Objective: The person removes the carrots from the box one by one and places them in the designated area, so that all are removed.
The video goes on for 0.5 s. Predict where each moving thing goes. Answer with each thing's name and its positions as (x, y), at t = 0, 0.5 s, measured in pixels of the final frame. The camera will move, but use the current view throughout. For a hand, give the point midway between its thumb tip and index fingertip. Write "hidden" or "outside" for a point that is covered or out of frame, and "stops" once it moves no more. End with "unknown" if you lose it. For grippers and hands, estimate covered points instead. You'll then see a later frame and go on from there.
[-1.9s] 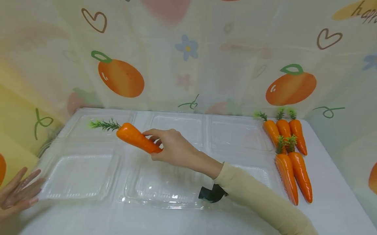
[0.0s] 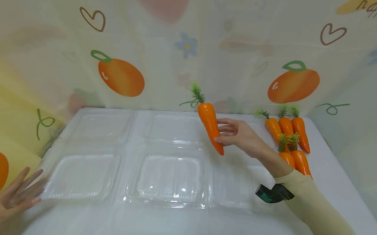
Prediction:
orange toy carrot with green top: (210, 124) (227, 126)
right hand: (208, 130) (225, 132)

